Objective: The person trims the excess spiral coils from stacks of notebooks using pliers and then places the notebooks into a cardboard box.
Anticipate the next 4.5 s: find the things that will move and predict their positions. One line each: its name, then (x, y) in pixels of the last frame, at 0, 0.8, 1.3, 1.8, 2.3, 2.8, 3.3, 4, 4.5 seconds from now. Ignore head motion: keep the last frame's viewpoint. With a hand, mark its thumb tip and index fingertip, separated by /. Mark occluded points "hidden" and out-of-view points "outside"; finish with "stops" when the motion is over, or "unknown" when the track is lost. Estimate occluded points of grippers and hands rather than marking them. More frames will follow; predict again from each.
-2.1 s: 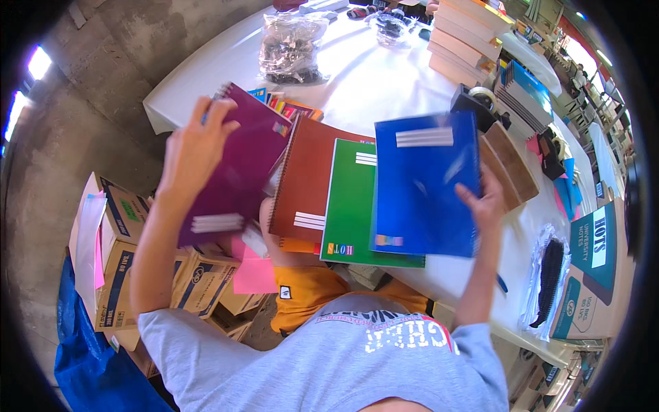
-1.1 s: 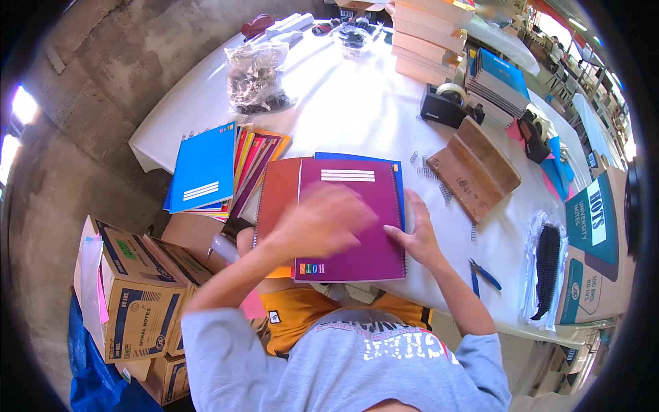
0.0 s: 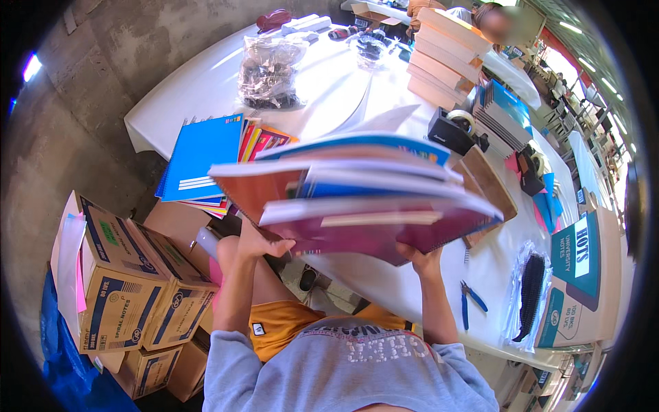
stack of spiral notebooks with maroon top cover: (360, 201) (347, 197) (354, 196) (374, 97) (372, 102) stops
stack of spiral notebooks with light blue and orange outer covers: (211, 160) (211, 160) (211, 160) (211, 160) (211, 160) (226, 165) (256, 181) (343, 268) (409, 169)
left hand: (294, 239)/(285, 202) (298, 231)/(283, 201) (325, 226)/(312, 197) (351, 93)/(335, 96) (350, 86)/(329, 81) (206, 145)/(194, 151) (223, 169)/(213, 168) (276, 281)/(284, 251) (308, 248)/(301, 203)
right hand: (394, 247)/(407, 220) (385, 241)/(392, 215) (367, 242)/(372, 220) (379, 119)/(382, 121) (381, 115)/(379, 121) (287, 160)/(284, 176) (279, 181)/(278, 182) (371, 266)/(377, 238) (456, 268)/(477, 189)

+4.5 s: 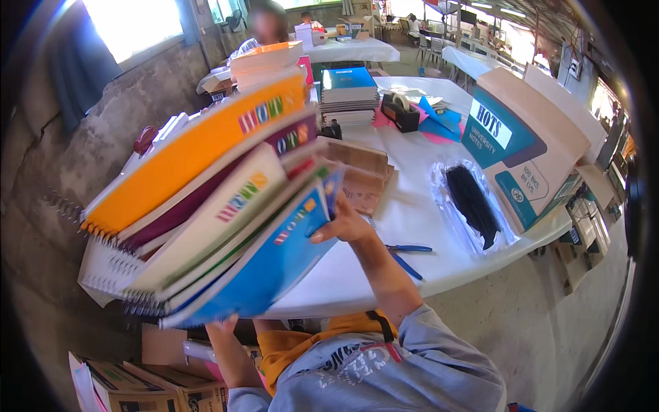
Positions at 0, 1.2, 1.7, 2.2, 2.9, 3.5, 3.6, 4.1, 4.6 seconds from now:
stack of spiral notebooks with light blue and orange outer covers: (221, 206) (275, 228) (176, 210) (172, 251) (248, 282) stops
blue-handled cutting pliers: (406, 256) (406, 256) (406, 256) (406, 256) (332, 247) (325, 250) (325, 251) (325, 242) (319, 246)
left hand: (228, 304)/(209, 276) (248, 280)/(227, 251) (166, 290)/(166, 262) (160, 307)/(143, 304) (244, 328)/(222, 325) (247, 334)/(220, 327) (246, 332)/(221, 326) (249, 337)/(220, 326) (248, 338)/(219, 327)
right hand: (306, 245)/(292, 175) (295, 247)/(302, 221) (213, 238)/(224, 201) (391, 269)/(405, 230) (348, 255)/(340, 237) (340, 259)/(332, 242) (340, 259)/(333, 244) (339, 246)/(331, 232) (333, 252)/(326, 238)

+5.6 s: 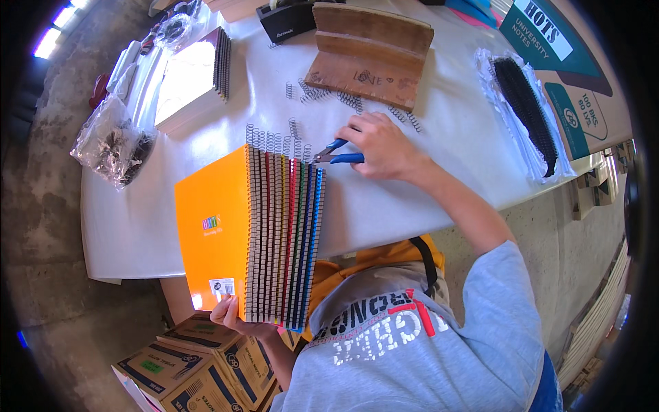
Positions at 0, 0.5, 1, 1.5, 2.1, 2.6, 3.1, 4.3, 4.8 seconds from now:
stack of spiral notebooks with light blue and orange outer covers: (250, 236) (251, 239) (253, 240) (254, 241) (256, 244) stops
blue-handled cutting pliers: (336, 154) (336, 162) (334, 162) (329, 154) (328, 168) (326, 161) (323, 163) (324, 167) (322, 170)
right hand: (354, 160)/(341, 140) (359, 165)/(351, 150) (350, 166)/(341, 150) (347, 158)/(337, 139) (348, 169)/(341, 158) (341, 168)/(329, 148) (347, 166)/(341, 152) (345, 175)/(328, 153) (343, 175)/(330, 159)

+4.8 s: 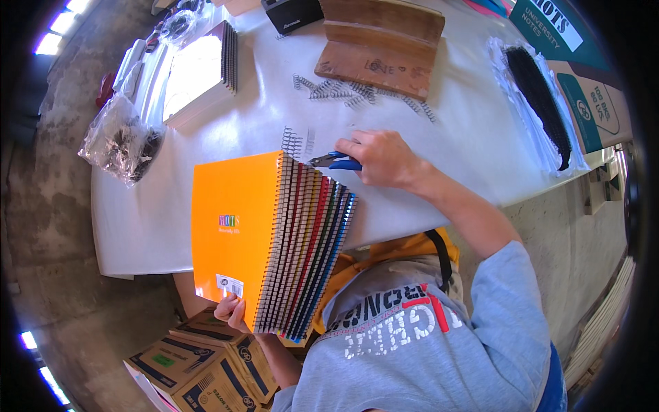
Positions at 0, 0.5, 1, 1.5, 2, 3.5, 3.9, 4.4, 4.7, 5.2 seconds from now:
stack of spiral notebooks with light blue and orange outer covers: (269, 240) (269, 240) (268, 241) (269, 241) (269, 241) (229, 209) (241, 216) (260, 216) hidden hidden
blue-handled cutting pliers: (335, 162) (328, 154) (329, 155) (318, 155) (324, 144) (338, 163) (346, 173) (330, 96) (308, 115) (312, 103)
left hand: (262, 294)/(242, 306) (259, 295)/(243, 305) (261, 296)/(242, 306) (262, 299)/(241, 306) (262, 295)/(242, 306) (165, 230)/(166, 211) (161, 220)/(164, 195) (180, 201)/(161, 197) unknown
right hand: (357, 166)/(342, 150) (346, 163)/(330, 140) (349, 160)/(334, 143) (335, 162)/(321, 143) (344, 154)/(329, 131) (311, 219)/(314, 150) (299, 229)/(321, 171) (341, 84)/(289, 62) (313, 90)/(264, 89) (337, 86)/(297, 76)

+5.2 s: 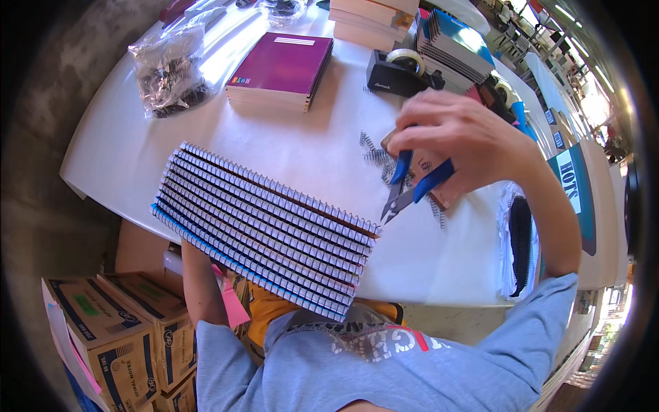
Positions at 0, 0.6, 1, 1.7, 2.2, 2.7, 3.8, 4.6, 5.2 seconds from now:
stack of spiral notebooks with light blue and orange outer covers: hidden hidden hidden (271, 223) (270, 218) (270, 218) (275, 210) (283, 201) (289, 200)
blue-handled cutting pliers: (408, 188) (401, 194) (403, 222) (404, 228) (388, 227) (394, 227) (378, 251) (390, 260) (394, 261)
right hand: (430, 190)/(411, 164) (416, 178)/(386, 159) (424, 231)/(432, 214) (439, 236)/(438, 216) (405, 205)/(372, 192) (413, 205)/(378, 186) (401, 215)/(361, 214) (423, 241)/(391, 227) (432, 246)/(412, 230)

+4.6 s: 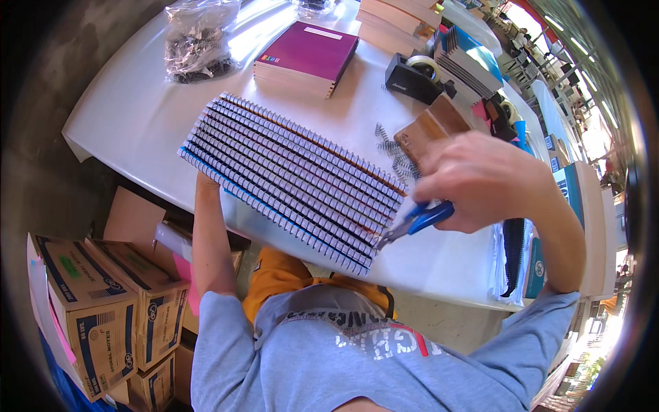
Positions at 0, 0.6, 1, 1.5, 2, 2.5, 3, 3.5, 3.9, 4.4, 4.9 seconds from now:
stack of spiral notebooks with light blue and orange outer covers: (293, 180) (301, 178) (297, 176) (296, 175) (299, 169) (295, 199) (311, 204) (291, 209) (306, 214) (318, 211) (259, 156)
blue-handled cutting pliers: (414, 220) (415, 225) (399, 227) (408, 243) (438, 229) (453, 263) stops
left hand: (226, 131)/(220, 110) (231, 131)/(227, 107) (237, 134)/(228, 108) (242, 136)/(231, 108) (235, 142)/(224, 116) (242, 241)/(223, 224) (258, 232)/(228, 211) (227, 227)/(220, 214) (196, 233)/(184, 205) (288, 177)/(314, 116) (213, 147)/(215, 135)
right hand: (442, 208)/(415, 192) (448, 215)/(431, 199) (421, 203)/(388, 192) (432, 217)/(404, 195) (463, 254)/(458, 225) (411, 250)/(465, 218) unknown

